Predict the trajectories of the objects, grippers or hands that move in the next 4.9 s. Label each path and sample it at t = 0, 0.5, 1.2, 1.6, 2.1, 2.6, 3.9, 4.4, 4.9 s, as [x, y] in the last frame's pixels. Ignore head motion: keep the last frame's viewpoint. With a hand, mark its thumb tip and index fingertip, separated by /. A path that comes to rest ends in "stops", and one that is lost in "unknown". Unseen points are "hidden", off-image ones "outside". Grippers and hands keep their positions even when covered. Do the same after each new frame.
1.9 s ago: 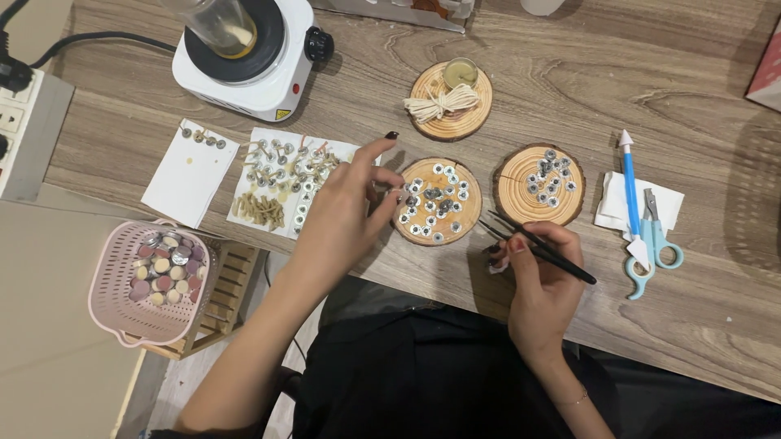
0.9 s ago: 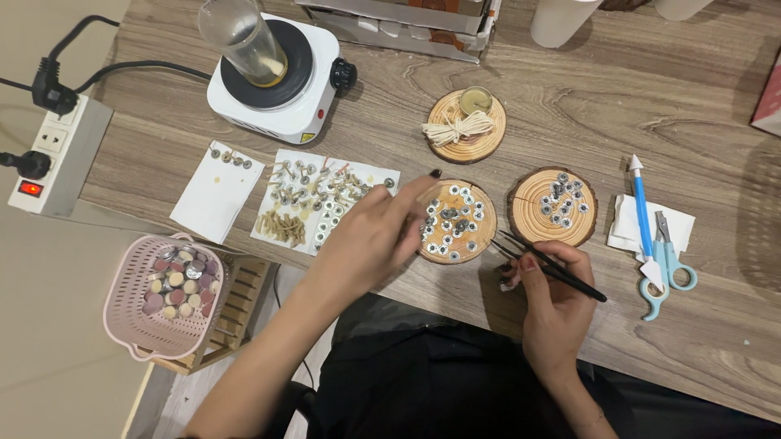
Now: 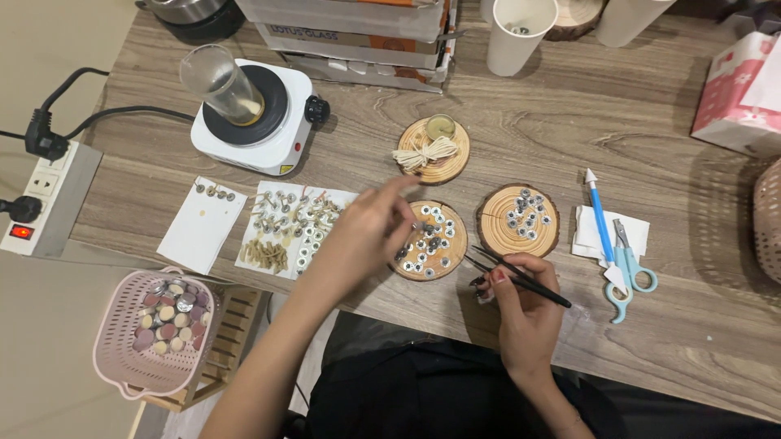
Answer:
black tweezers: [521, 278] [507, 295] [501, 287] [497, 286] stops
short white wick piece: hidden hidden hidden hidden [486, 230] [574, 267] hidden hidden hidden
left hand: [411, 227]/[419, 186] [406, 244]/[407, 195] [413, 241]/[413, 193] [421, 242]/[419, 188] [442, 249]/[435, 188] [544, 274]/[559, 236] [384, 205]/[359, 154] [410, 227]/[400, 181] [407, 222]/[394, 181]
right hand: [497, 275]/[506, 261] [492, 295]/[502, 276] [490, 291]/[499, 271] [454, 242]/[453, 217] [501, 235]/[495, 225] [591, 270]/[583, 260] [742, 413]/[741, 416] [696, 374]/[693, 375] [539, 336]/[536, 332]

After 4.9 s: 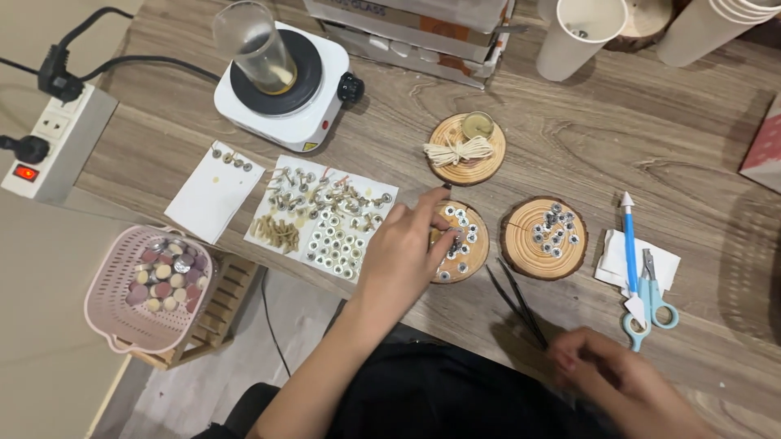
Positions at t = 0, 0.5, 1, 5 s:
left hand: [451, 236]/[445, 192] [434, 225]/[434, 190] [406, 228]/[402, 189] [430, 250]/[416, 194]
right hand: [563, 368]/[558, 362] [521, 336]/[518, 329] [504, 316]/[503, 306] [663, 350]/[679, 339]

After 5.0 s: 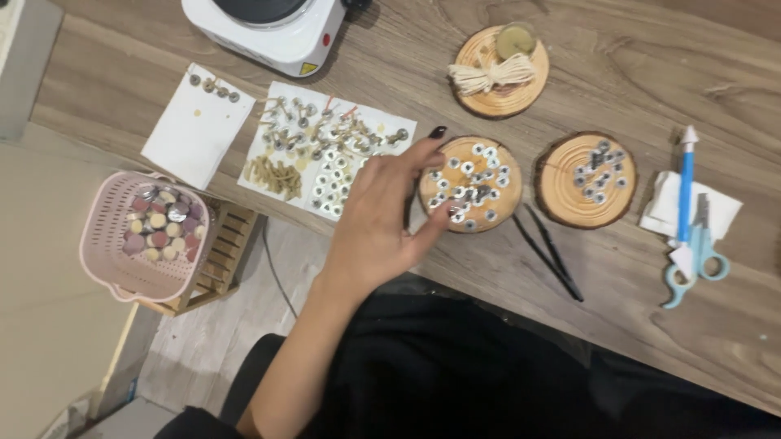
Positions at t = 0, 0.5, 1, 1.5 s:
black tweezers: [550, 254] [533, 246] [527, 227] [510, 206]
left hand: [446, 206]/[430, 135] [449, 218]/[427, 130] [461, 226]/[450, 157] [469, 217]/[467, 158]
right hand: [707, 309]/[728, 297] [519, 255]/[546, 236] [531, 232]/[543, 221] [507, 217]/[517, 200]

